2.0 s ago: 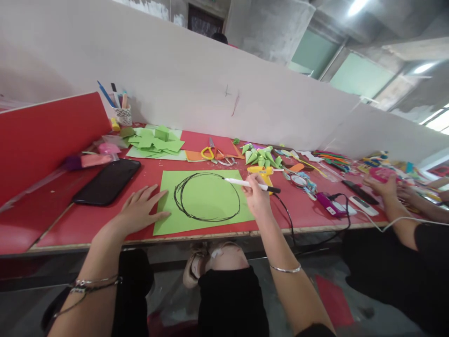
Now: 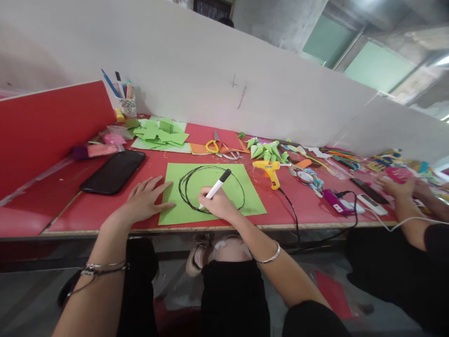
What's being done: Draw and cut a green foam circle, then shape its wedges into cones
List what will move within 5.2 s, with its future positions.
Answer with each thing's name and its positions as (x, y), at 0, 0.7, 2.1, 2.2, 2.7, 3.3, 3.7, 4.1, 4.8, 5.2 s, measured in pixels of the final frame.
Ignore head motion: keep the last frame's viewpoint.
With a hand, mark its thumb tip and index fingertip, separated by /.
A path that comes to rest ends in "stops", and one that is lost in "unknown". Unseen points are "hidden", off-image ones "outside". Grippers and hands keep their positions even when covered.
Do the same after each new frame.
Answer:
white marker: (212, 192) (214, 191) (226, 191) (228, 191) (249, 179) (216, 164) (217, 152) (216, 154) (218, 152) (223, 153)
black marker cap: (225, 175) (223, 172) (232, 174) (234, 173) (272, 187) (228, 167) (232, 143) (228, 142) (228, 141) (233, 143)
right hand: (200, 198)/(209, 203) (205, 198)/(213, 204) (218, 201)/(224, 208) (219, 198)/(225, 205) (236, 172)/(232, 173) (210, 161)/(206, 163) (206, 151)/(207, 155) (206, 153)/(208, 161) (207, 154)/(210, 162) (212, 155)/(215, 162)

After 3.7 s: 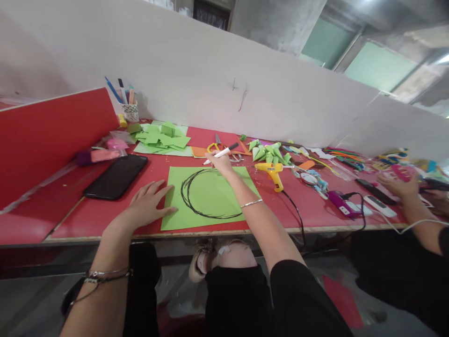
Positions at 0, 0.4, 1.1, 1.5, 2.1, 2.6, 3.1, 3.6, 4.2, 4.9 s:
white marker: (219, 155) (218, 157) (220, 155) (225, 156) (228, 156) (234, 159) (239, 160) (240, 162) (244, 165) (247, 166)
black marker cap: (234, 146) (230, 145) (230, 144) (235, 146) (238, 147) (245, 149) (249, 152) (251, 155) (255, 158) (257, 157)
right hand: (208, 154)/(210, 159) (208, 156)/(210, 164) (209, 157)/(213, 165) (214, 158)/(217, 165) (218, 158)/(220, 165) (223, 159)/(226, 166) (229, 162)/(231, 168) (231, 164)/(234, 171) (235, 166)/(238, 173) (240, 169)/(244, 173)

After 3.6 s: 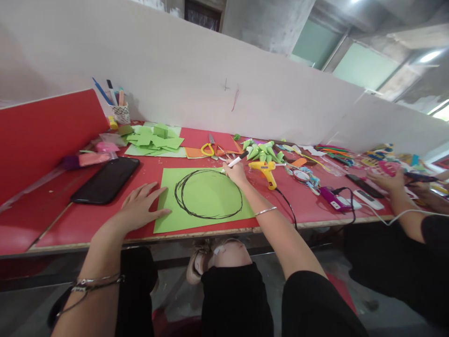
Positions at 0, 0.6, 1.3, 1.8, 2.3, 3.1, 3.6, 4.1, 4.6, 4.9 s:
white marker: (234, 162) (238, 165) (241, 166) (242, 168) (245, 170) (251, 172) (229, 199) (217, 200) (230, 200) (238, 198)
black marker cap: (243, 154) (248, 157) (250, 157) (251, 160) (255, 161) (263, 163) (250, 184) (228, 184) (241, 183) (248, 183)
right hand: (224, 164)/(227, 171) (229, 166)/(232, 173) (233, 169)/(237, 173) (234, 171)/(238, 175) (237, 172)/(241, 177) (241, 172)/(244, 180) (212, 198)/(219, 207) (203, 204)/(213, 212) (219, 205)/(228, 211) (226, 204)/(236, 211)

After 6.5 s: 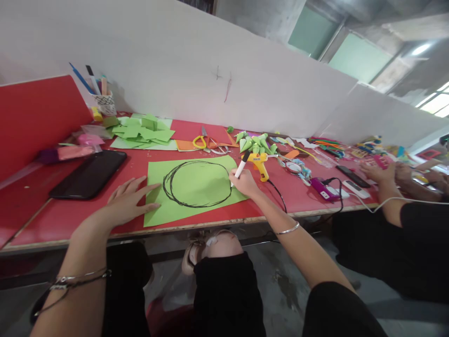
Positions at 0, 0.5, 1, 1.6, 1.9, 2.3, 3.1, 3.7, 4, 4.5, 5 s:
white marker: (239, 170) (235, 163) (239, 166) (236, 162) (232, 158) (229, 155) (217, 149) (230, 144) (256, 173) (202, 177) (210, 163)
black marker cap: (246, 156) (240, 149) (246, 153) (241, 147) (237, 143) (232, 140) (219, 135) (240, 125) (258, 194) (195, 209) (189, 213)
left hand: (157, 203)/(156, 185) (158, 203)/(156, 185) (174, 195)/(176, 177) (208, 213)/(210, 198) (208, 214)/(210, 199) (208, 214)/(210, 199) (208, 214)/(210, 199) (207, 213)/(209, 200) (203, 204)/(206, 194) (206, 201)/(207, 211) (197, 212)/(196, 224)
right hand: (232, 176)/(238, 182) (228, 170)/(233, 175) (231, 174)/(237, 178) (229, 171)/(234, 175) (227, 166)/(232, 170) (223, 163)/(228, 167) (212, 155)/(215, 160) (215, 145)/(219, 157) (248, 159)/(241, 159) (211, 175)/(203, 157) (210, 163)/(203, 173)

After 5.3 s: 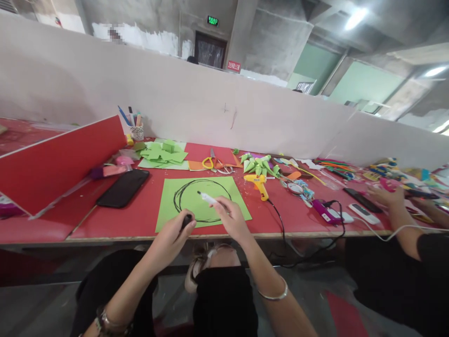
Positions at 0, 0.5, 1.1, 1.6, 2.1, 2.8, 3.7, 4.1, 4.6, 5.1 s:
green sheet with drawn circle: (201, 202) (201, 202) (201, 202) (201, 202) (201, 202) (201, 202) (214, 181) (197, 186) (145, 148) (156, 155)
white marker: (210, 200) (214, 217) (216, 235) (212, 239) (188, 207) (156, 172) (156, 172) (156, 172) hidden hidden
black marker cap: (187, 221) (192, 221) (190, 239) (188, 244) (159, 227) (151, 187) hidden hidden hidden hidden
left hand: (195, 222)/(194, 227) (198, 222)/(197, 225) (203, 235)/(203, 239) (200, 235)/(200, 248) (170, 216)/(175, 211) (160, 203)/(160, 194) (174, 184)/(161, 158) (167, 184)/(169, 186) (126, 172)/(127, 172) (134, 173)/(134, 172)
right hand: (215, 202)/(210, 207) (222, 222)/(219, 219) (208, 243)/(214, 247) (203, 249)/(211, 255) (224, 224)/(222, 208) (235, 210)/(249, 197) (270, 169)/(265, 170) (251, 147)/(246, 148) (217, 164)/(217, 164) (210, 165)/(211, 164)

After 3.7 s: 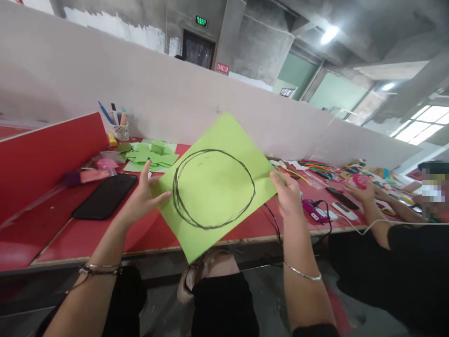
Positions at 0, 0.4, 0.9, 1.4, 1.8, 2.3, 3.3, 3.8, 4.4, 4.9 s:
green sheet with drawn circle: (214, 187) (195, 192) (133, 151) (146, 159) (150, 160) (139, 157) (142, 155) (137, 156) (134, 154) (146, 158)
yellow and red scissors: (206, 164) (206, 164) (206, 164) (204, 162) (206, 164) (219, 176) (229, 208) (213, 214) (221, 217) (217, 214)
left hand: (169, 191)/(152, 162) (160, 191)/(161, 193) (111, 178)/(111, 179) (120, 180)/(120, 178) (123, 179)/(122, 177) (115, 178)/(115, 174) (117, 178)/(118, 175) (107, 180)/(110, 177) (106, 180)/(107, 175) (116, 179)/(118, 177)
right hand: (270, 174)/(264, 174) (250, 151)/(244, 152) (211, 168)/(211, 167) (203, 169)/(204, 167) (204, 164)/(204, 167) (213, 189)/(216, 190) (229, 214)/(222, 225) (217, 222)/(206, 226) (216, 227)/(218, 226) (211, 223)/(214, 224)

